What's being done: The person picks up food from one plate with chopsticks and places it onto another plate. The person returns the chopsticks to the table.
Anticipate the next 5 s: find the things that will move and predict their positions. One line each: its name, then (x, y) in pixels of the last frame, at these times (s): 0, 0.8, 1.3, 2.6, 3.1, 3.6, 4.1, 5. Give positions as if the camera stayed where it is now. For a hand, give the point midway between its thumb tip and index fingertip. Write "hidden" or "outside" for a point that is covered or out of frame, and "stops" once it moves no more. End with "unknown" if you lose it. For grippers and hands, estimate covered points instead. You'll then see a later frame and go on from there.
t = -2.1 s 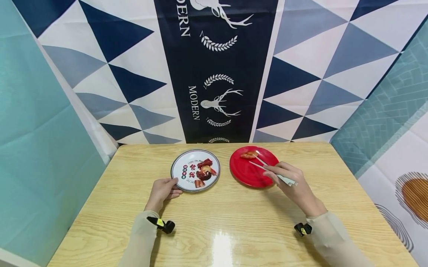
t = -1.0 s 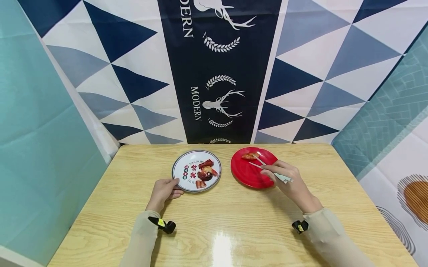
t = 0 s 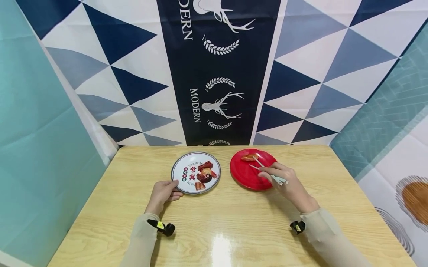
right hand: (266, 175) (267, 176) (266, 174) (269, 166) (272, 167) (273, 170) (273, 171) (273, 173)

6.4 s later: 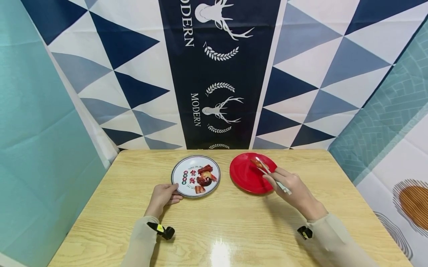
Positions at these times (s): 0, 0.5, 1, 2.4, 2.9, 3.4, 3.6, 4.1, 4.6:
pair of pale green chopsticks: (274, 177) (274, 181) (273, 180) (263, 177) (260, 177) (256, 176) (254, 177) (251, 176) (249, 177)
browned chicken wing: (258, 163) (258, 168) (257, 167) (246, 162) (242, 160) (238, 160) (235, 160) (231, 159) (229, 160)
right hand: (272, 180) (272, 182) (270, 181) (261, 178) (258, 178) (254, 178) (252, 178) (248, 178) (247, 179)

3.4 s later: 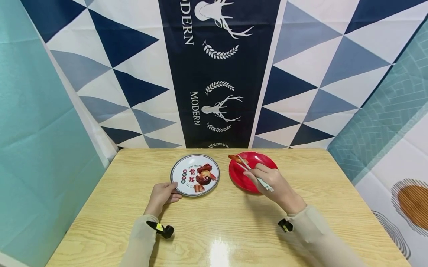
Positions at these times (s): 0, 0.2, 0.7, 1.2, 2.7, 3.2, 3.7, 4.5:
pair of pale green chopsticks: (255, 175) (253, 176) (250, 175) (248, 175) (242, 181) (239, 183) (237, 184) (234, 186)
browned chicken wing: (237, 159) (234, 159) (231, 158) (229, 158) (222, 164) (219, 166) (217, 167) (215, 169)
right hand: (253, 177) (251, 177) (248, 177) (246, 178) (238, 183) (235, 185) (234, 186) (230, 188)

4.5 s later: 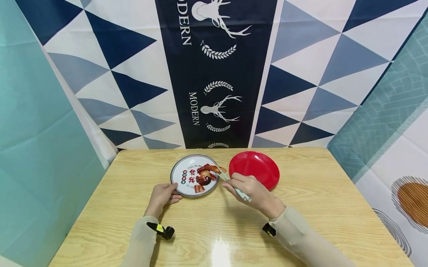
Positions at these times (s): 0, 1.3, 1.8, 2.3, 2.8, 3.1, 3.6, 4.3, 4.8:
pair of pale green chopsticks: (233, 186) (221, 195) (219, 195) (217, 196) (215, 197) (215, 196) (212, 198) (209, 200) (207, 200)
browned chicken wing: (215, 170) (202, 179) (201, 180) (200, 182) (198, 181) (197, 182) (195, 184) (192, 187) (191, 187)
right hand: (230, 189) (216, 198) (214, 199) (214, 202) (214, 203) (212, 202) (210, 203) (207, 206) (204, 206)

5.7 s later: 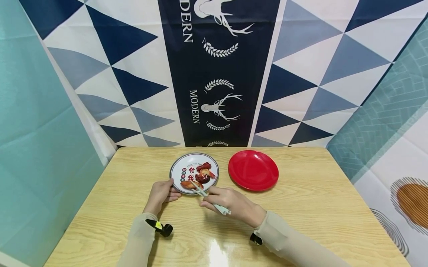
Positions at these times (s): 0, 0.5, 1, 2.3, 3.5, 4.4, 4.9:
pair of pale green chopsticks: (211, 200) (209, 198) (208, 195) (215, 197) (230, 190) (245, 186) (249, 186)
right hand: (208, 207) (206, 205) (206, 203) (211, 200) (229, 194) (248, 188) (252, 187)

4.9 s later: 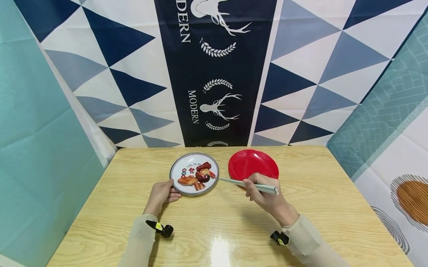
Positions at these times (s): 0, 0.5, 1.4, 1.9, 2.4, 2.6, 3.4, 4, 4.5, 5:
pair of pale green chopsticks: (248, 185) (254, 185) (263, 185) (265, 185) (270, 186) (272, 186) (271, 190) (266, 195) (262, 198) (261, 198)
right hand: (251, 187) (255, 186) (264, 187) (267, 186) (270, 188) (272, 188) (271, 191) (265, 198) (261, 200) (259, 201)

